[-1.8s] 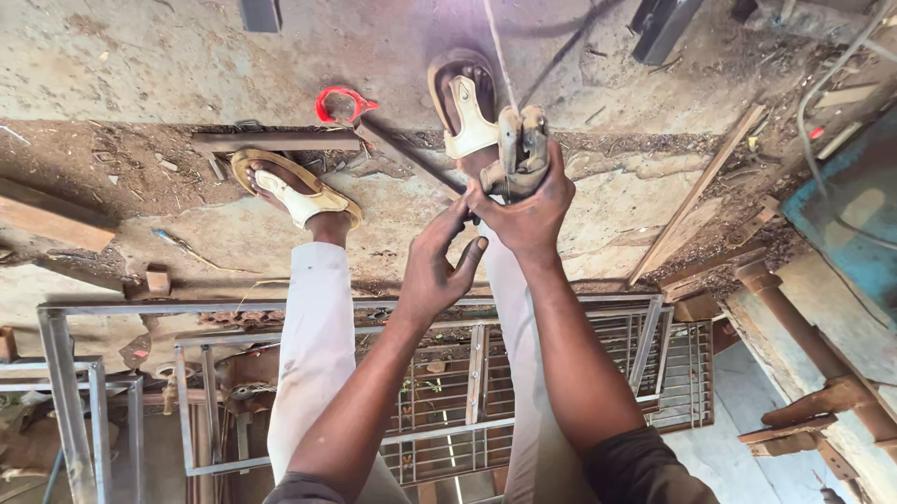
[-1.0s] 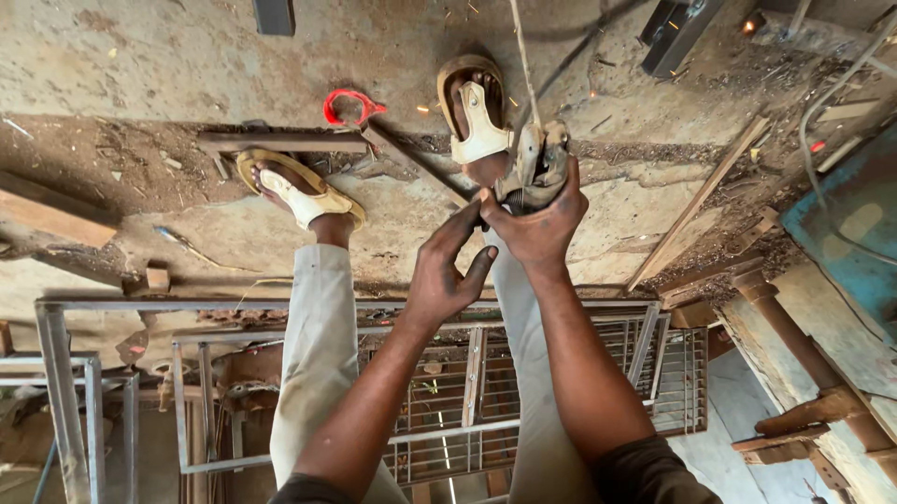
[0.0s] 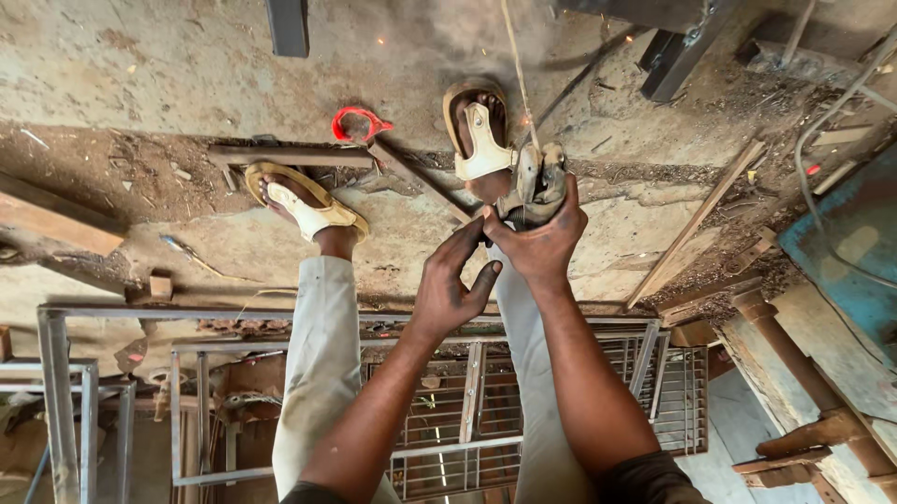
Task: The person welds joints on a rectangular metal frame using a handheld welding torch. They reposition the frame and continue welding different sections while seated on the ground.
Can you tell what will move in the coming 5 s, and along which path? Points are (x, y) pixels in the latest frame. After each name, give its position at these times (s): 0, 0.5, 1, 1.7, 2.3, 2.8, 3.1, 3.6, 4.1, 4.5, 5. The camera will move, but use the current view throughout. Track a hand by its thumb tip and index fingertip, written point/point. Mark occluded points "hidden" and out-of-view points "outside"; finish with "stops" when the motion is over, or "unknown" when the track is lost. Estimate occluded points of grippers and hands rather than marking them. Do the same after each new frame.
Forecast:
welding electrode holder with rod: (540, 185) (537, 179) (542, 193) (535, 170) (534, 163) (528, 167) (530, 156) (546, 106) outside outside outside
left hand: (496, 263)/(483, 216) (497, 260)/(483, 214) (497, 263)/(486, 217) (497, 251)/(482, 203) (496, 247)/(482, 195) (495, 249)/(479, 199) (494, 242)/(479, 188) (489, 200)/(479, 152) (462, 154)/(444, 78) (447, 136)/(415, 55) (511, 135)/(455, 25)
right hand: (487, 208)/(532, 179) (484, 205)/(534, 179) (487, 213)/(536, 181) (484, 197)/(530, 173) (481, 188)/(528, 164) (478, 194)/(528, 166) (478, 186)/(527, 157) (481, 132)/(540, 108) (420, 61)/(478, 15) (390, 41)/outside (450, 13)/outside

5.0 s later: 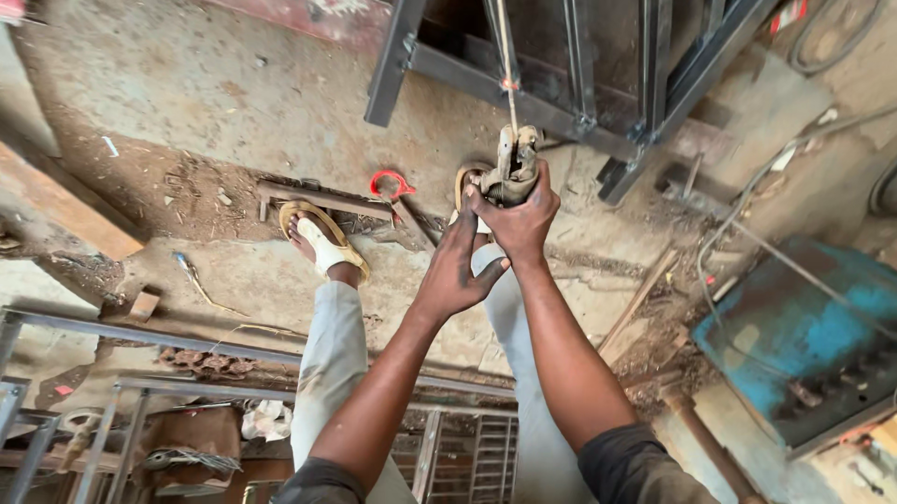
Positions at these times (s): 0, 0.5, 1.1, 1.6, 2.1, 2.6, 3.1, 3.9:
welding electrode holder with rod: (514, 165) (507, 132) (512, 114) (515, 111) (521, 114) (512, 114) stops
left hand: (506, 266)/(470, 193) (507, 266)/(466, 207) (515, 273)/(484, 209) (511, 273)/(487, 213) (508, 273)/(486, 213) stops
right hand: (469, 187)/(512, 170) (462, 155)/(502, 137) (464, 133)/(506, 108) (467, 128)/(505, 111) (467, 130)/(511, 108) (461, 133)/(501, 111) (458, 124)/(498, 107) (454, 125)/(494, 107)

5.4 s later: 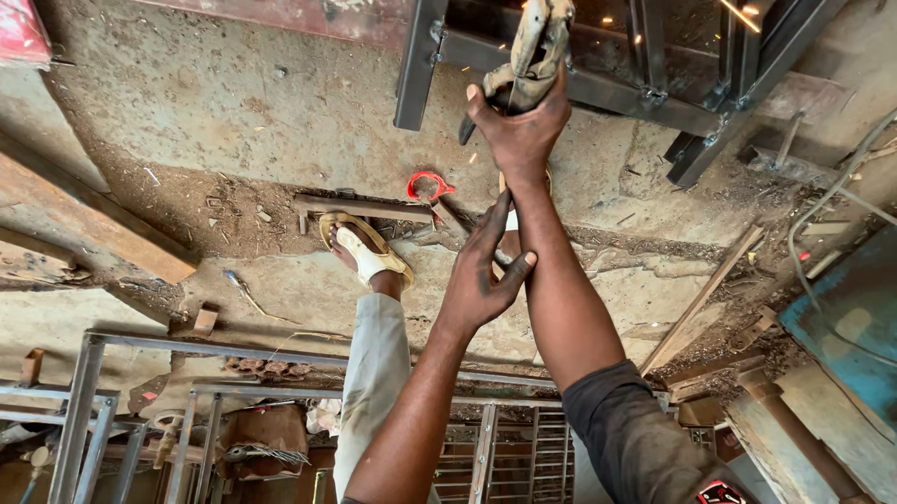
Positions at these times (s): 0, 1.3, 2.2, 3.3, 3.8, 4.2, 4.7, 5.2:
welding electrode holder with rod: (535, 60) (526, 67) (616, 124) (552, 166) stops
left hand: (536, 256)/(505, 191) (533, 256)/(504, 188) (541, 266)/(527, 210) (542, 253)/(530, 221) (445, 239)/(426, 205) (215, 374)/(197, 347) (171, 436)/(184, 432) outside
right hand: (469, 85)/(515, 56) (467, 93)/(509, 65) (561, 131)/(630, 111) (685, 210)/(680, 211) (677, 283)/(695, 266) (552, 264)/(572, 237) (603, 295)/(628, 273) (723, 408)/(722, 369)

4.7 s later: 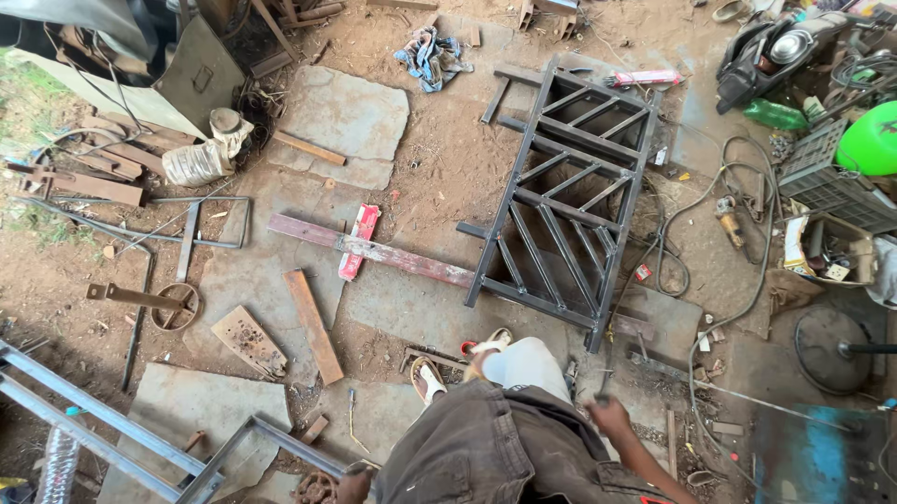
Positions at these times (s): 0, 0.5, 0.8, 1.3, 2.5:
left hand: (382, 449)/(375, 460) (353, 361)/(340, 348) (444, 463)/(461, 417) outside/(517, 483) (531, 451)/(521, 425)
right hand: (579, 397)/(591, 391) (624, 425)/(632, 424) (635, 446)/(640, 436) outside/(618, 495) outside

